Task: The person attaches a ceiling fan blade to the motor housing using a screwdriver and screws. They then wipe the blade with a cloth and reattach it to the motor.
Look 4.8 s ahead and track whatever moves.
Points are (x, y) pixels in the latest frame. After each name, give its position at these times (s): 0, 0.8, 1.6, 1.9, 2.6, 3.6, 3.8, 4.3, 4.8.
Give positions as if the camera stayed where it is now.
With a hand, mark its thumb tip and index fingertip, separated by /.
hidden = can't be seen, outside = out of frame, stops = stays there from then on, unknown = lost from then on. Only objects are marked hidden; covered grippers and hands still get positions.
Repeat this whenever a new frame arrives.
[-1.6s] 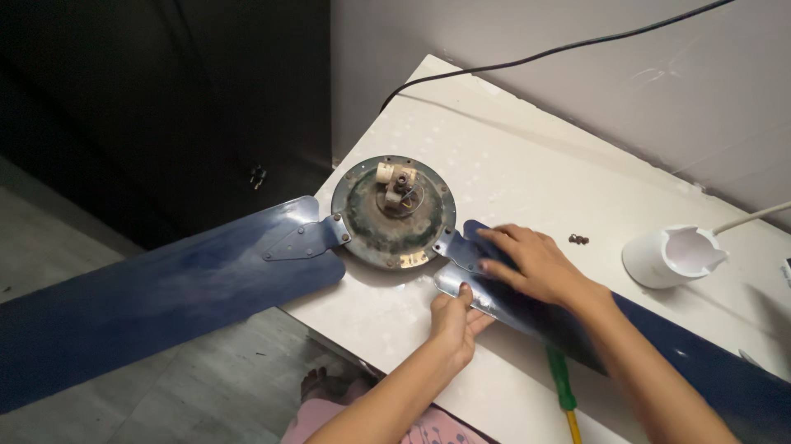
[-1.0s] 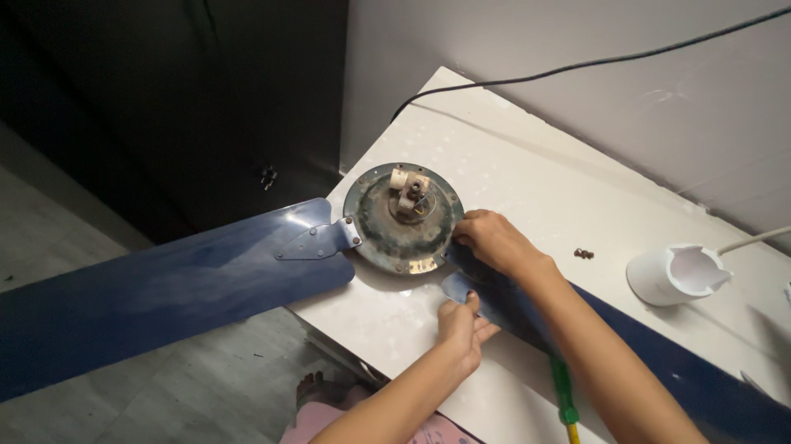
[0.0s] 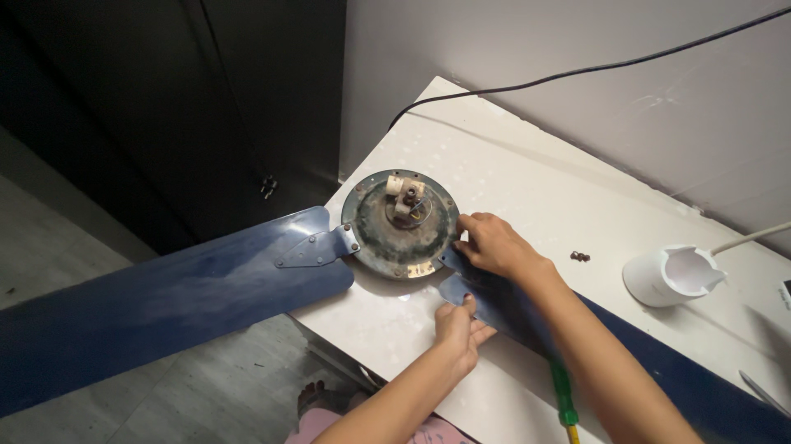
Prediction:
dark blue fan blade: (628, 365) (624, 368) (631, 370) (625, 372) (611, 365) (565, 346) (562, 343) (603, 354) (609, 350)

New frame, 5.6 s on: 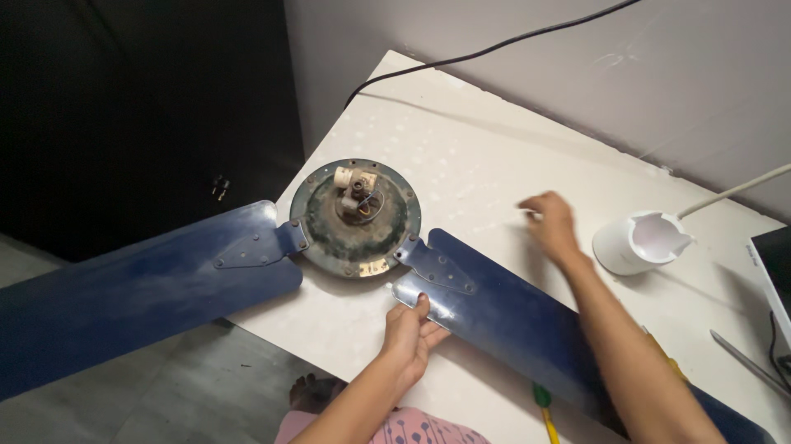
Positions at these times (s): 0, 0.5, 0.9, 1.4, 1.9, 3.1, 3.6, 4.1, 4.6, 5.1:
dark blue fan blade: (562, 349) (566, 350) (572, 344) (569, 341) (563, 334) (561, 331) (562, 332) stops
small metal screw: hidden (555, 237) (553, 207) (407, 248) (404, 250) (404, 250) (405, 252) (401, 250) (402, 250) hidden
right hand: (531, 216)/(520, 205) (558, 242)/(556, 235) (554, 212)/(552, 205) (416, 251)/(406, 244) (413, 252)/(399, 245) (424, 255)/(402, 249) (406, 256)/(404, 249) stops

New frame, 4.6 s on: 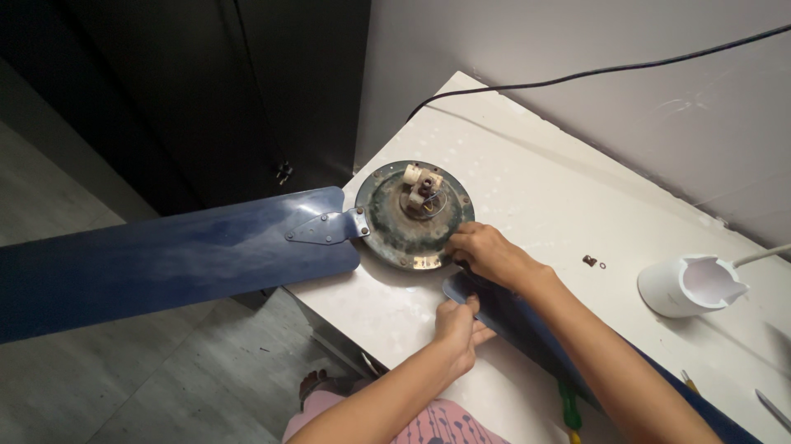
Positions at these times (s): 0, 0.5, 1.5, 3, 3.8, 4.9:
dark blue fan blade: (598, 360) (600, 364) (605, 366) (590, 392) (572, 380) (609, 344)
left hand: (474, 296)/(484, 295) (475, 299)/(483, 294) (478, 301)/(483, 292) (461, 311)/(467, 306) (456, 302)/(462, 303) (469, 293)/(475, 293)
right hand: (460, 256)/(448, 249) (459, 258)/(451, 249) (467, 259)/(458, 245) (442, 261)/(446, 251) outside (666, 442)/(680, 434)

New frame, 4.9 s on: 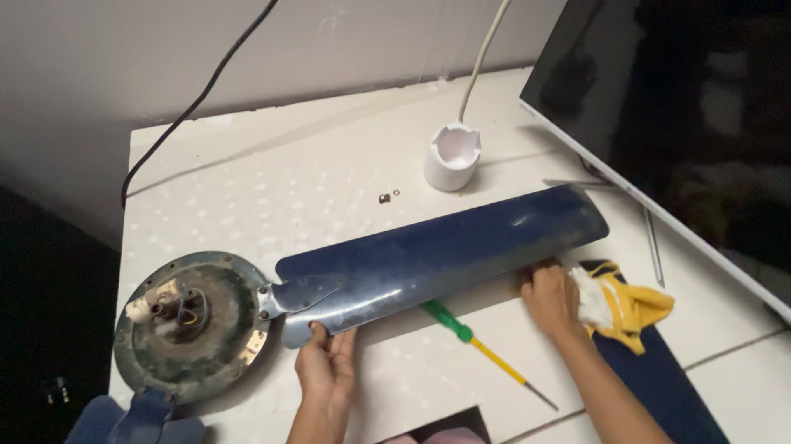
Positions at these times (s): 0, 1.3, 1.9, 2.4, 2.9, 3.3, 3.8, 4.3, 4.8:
dark blue fan blade: (445, 259) (462, 254) (451, 287) (425, 295) (414, 289) (409, 285) (406, 285) (416, 283) (417, 283)
small yellow screwdriver: hidden (470, 257) (306, 248) (303, 243) (302, 248) (286, 243) (278, 257) (265, 261) (270, 256)
yellow and white cloth: (618, 305) (584, 317) hidden hidden hidden hidden hidden hidden hidden
small metal screw: (263, 291) (263, 291) (263, 291) (255, 291) (251, 296) (245, 295) (243, 293) (241, 293) (249, 291)
left hand: (316, 324)/(325, 315) (336, 316)/(340, 313) (333, 328)/(341, 318) (330, 322)/(342, 316) (329, 323)/(344, 323) (325, 326)/(339, 319) (330, 323)/(341, 315) (329, 321)/(339, 322) (332, 322)/(338, 315)
right hand: (529, 284)/(532, 269) (492, 241)/(481, 237) (288, 244)/(288, 237) (285, 244)/(283, 237) (282, 248)/(278, 240) (260, 245)/(254, 237) (253, 271)/(239, 269) (236, 286)/(227, 282) (233, 225)/(253, 247)

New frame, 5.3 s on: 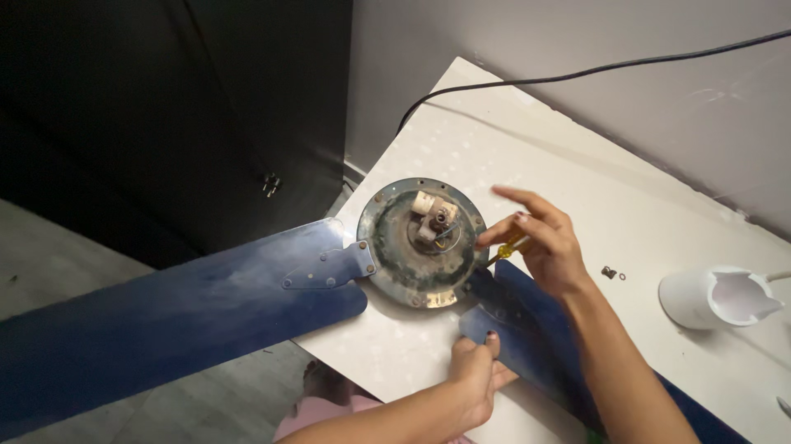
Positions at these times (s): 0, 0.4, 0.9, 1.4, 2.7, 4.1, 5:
dark blue fan blade: (599, 380) (604, 384) (596, 384) (604, 382) (606, 396) (615, 396) (627, 432)
small yellow screwdriver: (506, 250) (502, 257) (495, 254) (507, 258) (532, 272) (515, 296) (499, 299)
right hand: (518, 211)/(502, 211) (544, 202)/(528, 240) (490, 207)/(503, 244) (547, 213)/(528, 253) (534, 254)/(539, 250) (527, 299)/(520, 282) (500, 312)/(505, 295)

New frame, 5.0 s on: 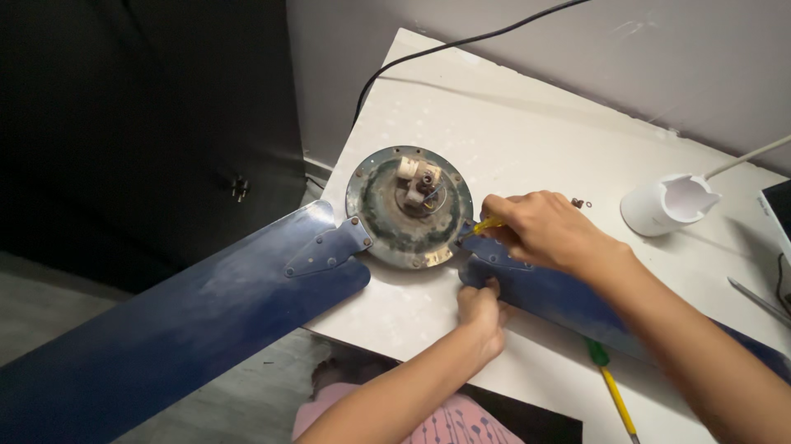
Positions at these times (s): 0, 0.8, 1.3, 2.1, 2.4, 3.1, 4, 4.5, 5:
right hand: (494, 235)/(496, 219) (484, 218)/(516, 216) (487, 234)/(491, 220) (482, 216)/(520, 221) (495, 238)/(489, 210) (511, 234)/(488, 218) (489, 236)/(482, 215) (472, 224)/(477, 213) (499, 236)/(484, 225)

